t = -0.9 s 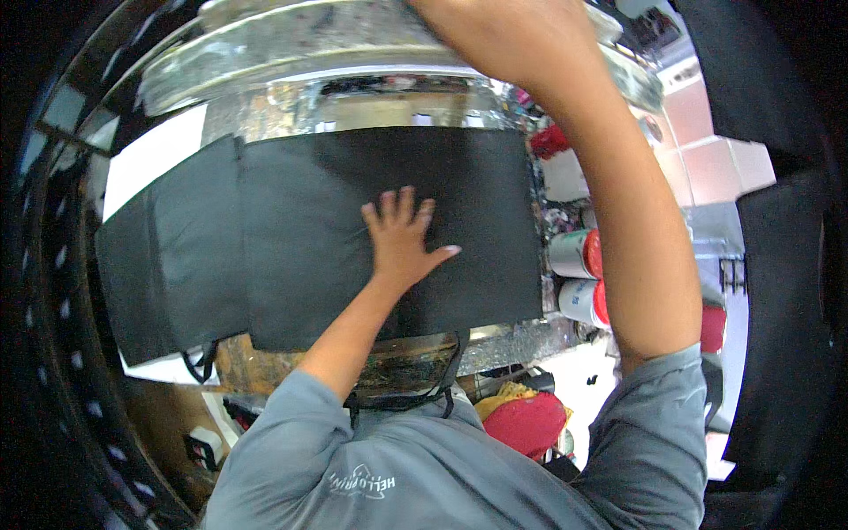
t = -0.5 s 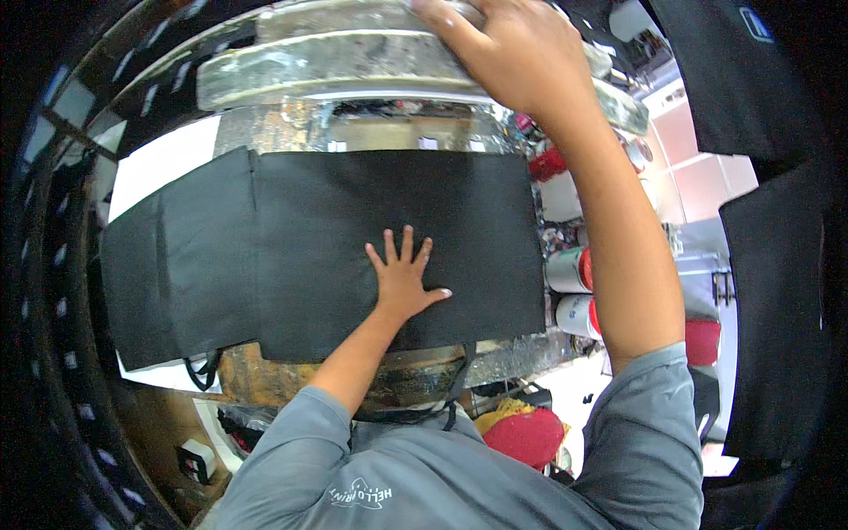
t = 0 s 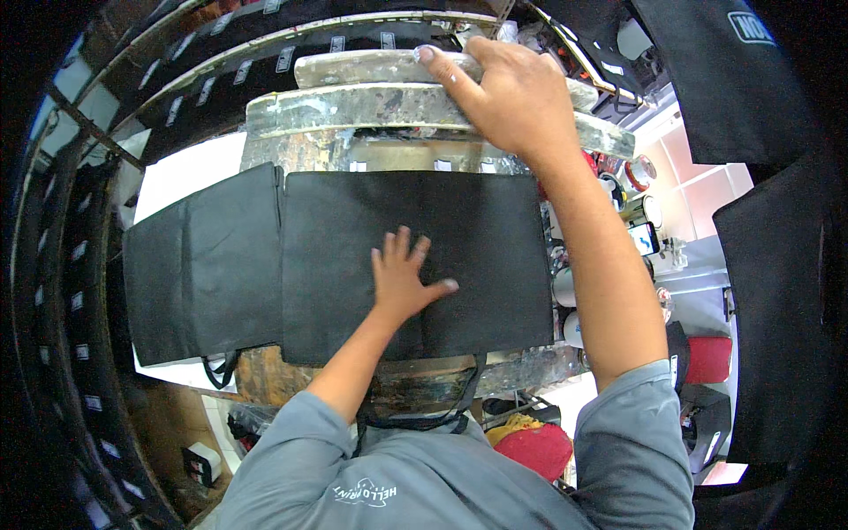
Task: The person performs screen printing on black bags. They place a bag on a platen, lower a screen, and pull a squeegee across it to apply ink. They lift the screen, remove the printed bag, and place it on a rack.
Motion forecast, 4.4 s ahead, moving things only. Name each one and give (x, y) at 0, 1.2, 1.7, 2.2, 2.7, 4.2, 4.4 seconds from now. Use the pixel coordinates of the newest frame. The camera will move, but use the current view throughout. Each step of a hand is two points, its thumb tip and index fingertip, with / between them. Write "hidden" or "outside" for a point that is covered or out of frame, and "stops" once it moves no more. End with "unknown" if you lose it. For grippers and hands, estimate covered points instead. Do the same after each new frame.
screen printing frame: (427, 111) (416, 228) (418, 229) (418, 229) (418, 229) (417, 208) (417, 191)
wooden squeegee: (431, 70) (414, 222) (420, 211) (418, 215) (421, 266) (427, 263) (422, 164)
left hand: (448, 284)/(416, 235) (308, 321)/(348, 320) (379, 262)/(357, 249) (402, 227)/(370, 216) (403, 279)/(372, 265) (357, 307)/(307, 266) (359, 239)/(257, 184)
right hand: (426, 66)/(477, 69) (437, 237)/(436, 214) (438, 220)/(435, 204) (456, 223)/(458, 214) (464, 271)/(463, 261) (454, 280)/(473, 250) (458, 186)/(496, 173)

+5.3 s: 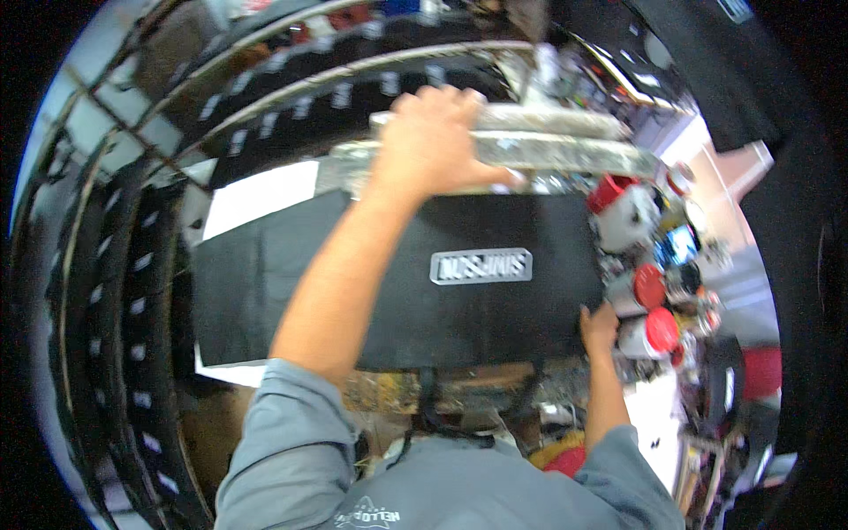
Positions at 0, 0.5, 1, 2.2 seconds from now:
black tote bag: (470, 281) (482, 276) (514, 319) (568, 465)
screen printing frame: (490, 155) (515, 163) (517, 152) (519, 173)
wooden squeegee: (504, 121) (514, 125) (521, 121) (517, 143)
left hand: (515, 180)/(474, 105) (525, 189)/(479, 113) (522, 182)/(478, 106) (516, 209)/(476, 131)
right hand: (587, 312)/(610, 303) (598, 304)/(613, 308) (649, 362)/(656, 351) (633, 517)/(635, 522)

